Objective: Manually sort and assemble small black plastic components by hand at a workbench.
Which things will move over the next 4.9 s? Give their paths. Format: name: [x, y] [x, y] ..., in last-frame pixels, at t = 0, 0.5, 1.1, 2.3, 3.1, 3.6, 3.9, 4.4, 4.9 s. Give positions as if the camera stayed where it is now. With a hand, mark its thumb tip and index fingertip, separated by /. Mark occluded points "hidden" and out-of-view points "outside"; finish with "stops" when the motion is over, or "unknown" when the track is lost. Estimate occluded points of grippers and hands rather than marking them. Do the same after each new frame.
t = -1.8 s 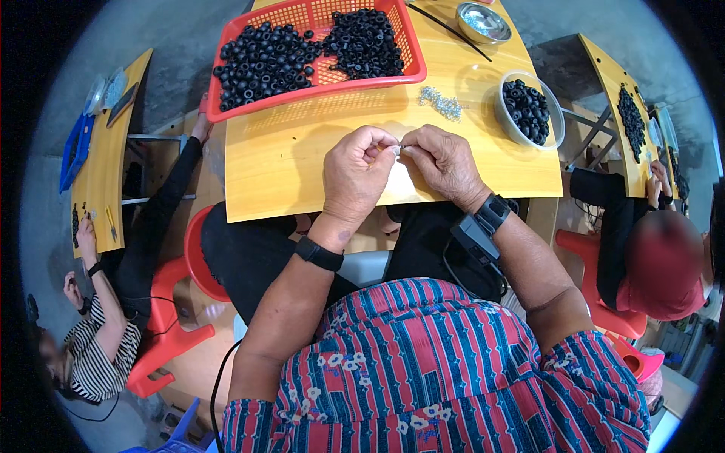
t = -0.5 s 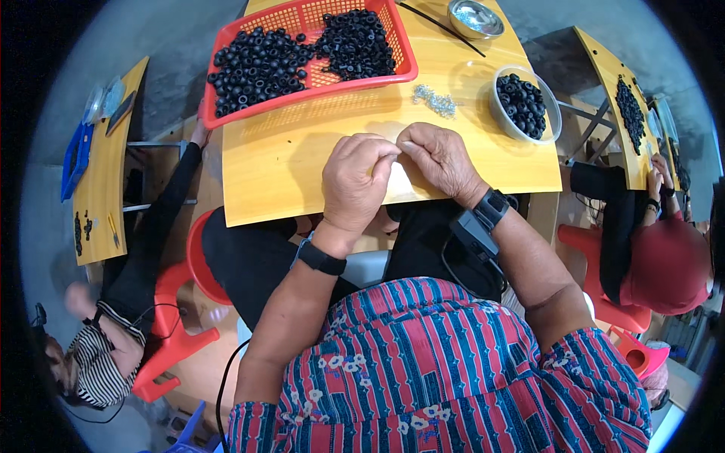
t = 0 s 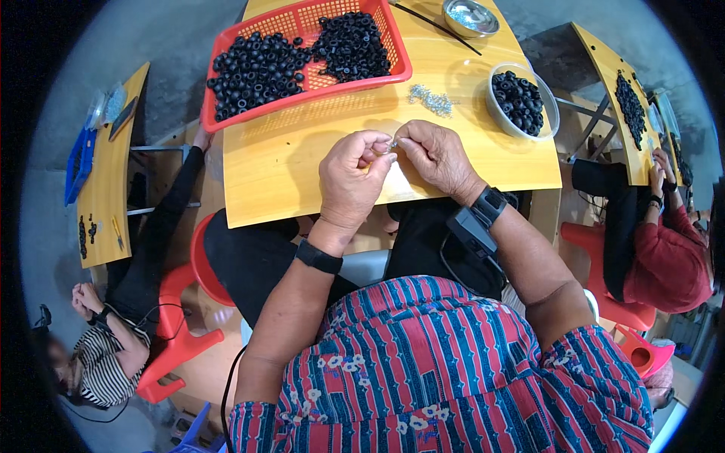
right hand: [399, 143]/[402, 144] [401, 148]/[401, 145] [401, 147]/[403, 145] [398, 147]/[399, 144] [399, 146]/[401, 145] [399, 146]/[403, 147] [399, 145]/[405, 149] [392, 162]/[398, 150] [393, 156]/[397, 148]

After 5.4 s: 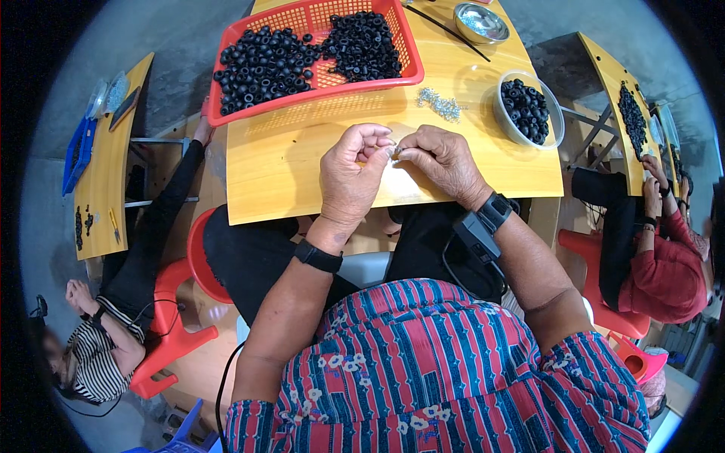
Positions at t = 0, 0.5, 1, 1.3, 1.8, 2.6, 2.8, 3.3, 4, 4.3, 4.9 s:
left hand: [387, 148]/[385, 133] [387, 148]/[385, 134] [388, 148]/[388, 135] [388, 148]/[389, 135] [389, 147]/[390, 135] [389, 147]/[390, 132] [401, 160]/[397, 134] [392, 154]/[393, 136] stops

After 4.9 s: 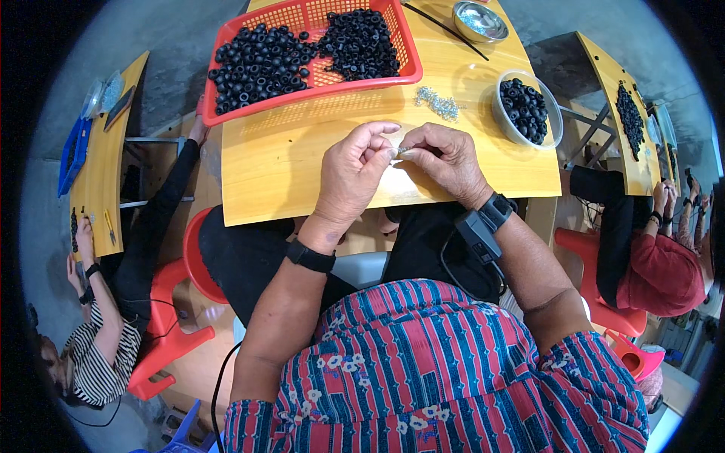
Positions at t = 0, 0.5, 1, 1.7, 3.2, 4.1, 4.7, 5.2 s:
left hand: [391, 151]/[394, 129] [388, 150]/[394, 129] [387, 145]/[391, 127] [386, 144]/[392, 130] [389, 146]/[390, 130] [387, 150]/[389, 143] stops

